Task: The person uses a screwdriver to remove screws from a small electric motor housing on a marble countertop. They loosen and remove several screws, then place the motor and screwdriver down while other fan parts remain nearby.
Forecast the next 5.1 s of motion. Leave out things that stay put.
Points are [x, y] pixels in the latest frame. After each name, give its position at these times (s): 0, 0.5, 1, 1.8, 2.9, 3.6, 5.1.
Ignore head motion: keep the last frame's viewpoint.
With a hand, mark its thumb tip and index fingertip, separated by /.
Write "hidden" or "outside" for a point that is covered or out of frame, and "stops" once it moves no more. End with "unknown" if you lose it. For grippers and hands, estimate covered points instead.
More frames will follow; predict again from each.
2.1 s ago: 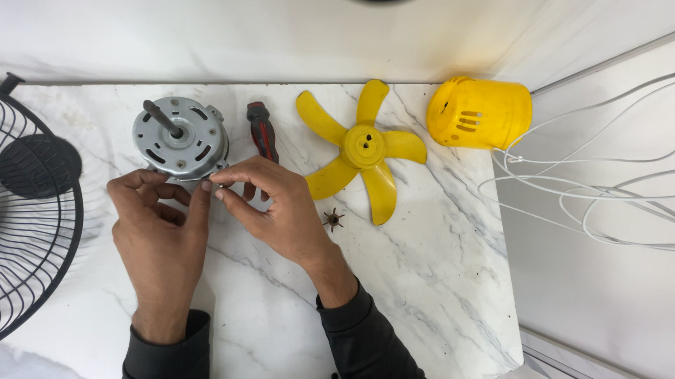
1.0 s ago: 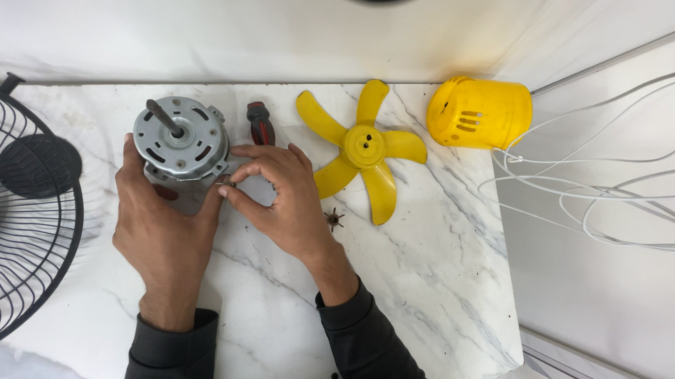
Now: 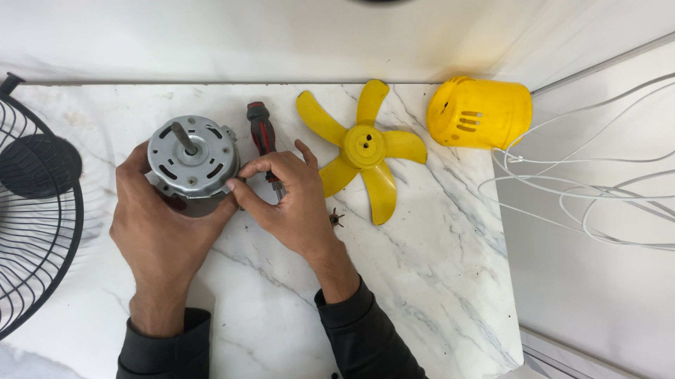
small metal screw: [236, 178] [243, 170] [231, 178] [218, 186] [212, 187] [209, 189] hidden
left hand: [239, 184]/[152, 149] [234, 191]/[151, 143] [232, 187]/[130, 146] [223, 193]/[139, 152] [220, 190]/[142, 146] [223, 191]/[141, 143] [218, 187]/[143, 144]
right hand: [230, 188]/[245, 183] [239, 177]/[249, 168] [232, 182]/[240, 173] [223, 189]/[230, 180] [215, 188]/[229, 185] [214, 191]/[226, 186] [206, 198]/[217, 192]

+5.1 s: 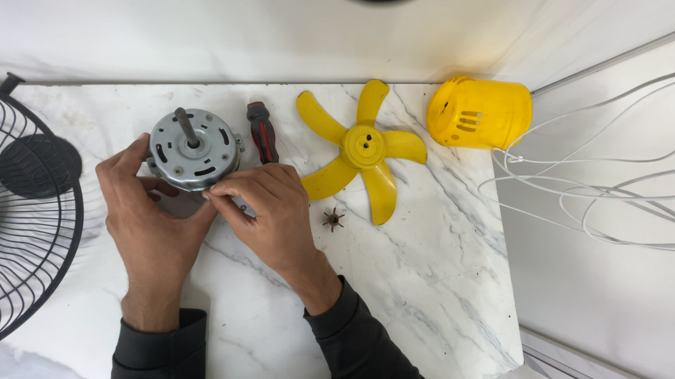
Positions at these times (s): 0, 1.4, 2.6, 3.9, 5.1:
red and black screwdriver: [265, 142] [265, 142] [264, 143] [291, 146] [260, 154]
left hand: [219, 186]/[144, 143] [206, 199]/[189, 192] [214, 194]/[187, 198] [211, 190]/[167, 197] [206, 193]/[178, 193]
right hand: [207, 197]/[218, 191] [204, 198]/[209, 189] [257, 161]/[274, 141] [262, 167]/[290, 141] [248, 179]/[268, 158]

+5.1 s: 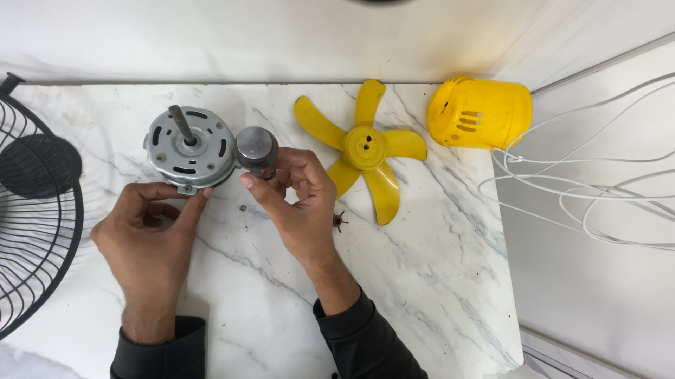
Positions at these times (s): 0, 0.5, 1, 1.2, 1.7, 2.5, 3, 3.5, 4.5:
red and black screwdriver: [258, 156] [286, 139] [287, 149] [249, 157] [199, 159] [199, 154] [170, 160] [171, 151] [176, 155]
left hand: [205, 195]/[176, 195] [213, 199]/[168, 194] [208, 197]/[167, 192] [206, 193]/[158, 191] [194, 195]/[163, 192] [194, 195]/[165, 192] [194, 197]/[167, 201] [195, 196]/[168, 191] [199, 198]/[170, 198]
right hand: [247, 181]/[267, 160] [262, 173]/[283, 151] [248, 184]/[259, 150] [216, 189]/[227, 157] [179, 198]/[194, 177] [178, 196]/[191, 169] [168, 208]/[181, 171] [173, 200]/[198, 159] [174, 204]/[204, 175]

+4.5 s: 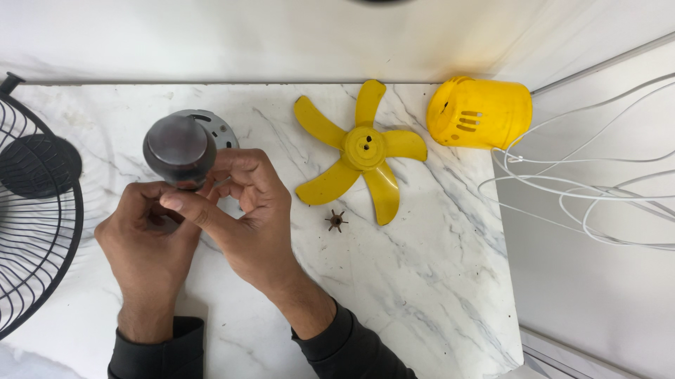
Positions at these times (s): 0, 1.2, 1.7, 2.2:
red and black screwdriver: [179, 155] [133, 162] [153, 154] [176, 167]
right hand: [177, 203]/[207, 175] [164, 209]/[176, 171] [175, 205]/[190, 171] [169, 208]/[198, 182]

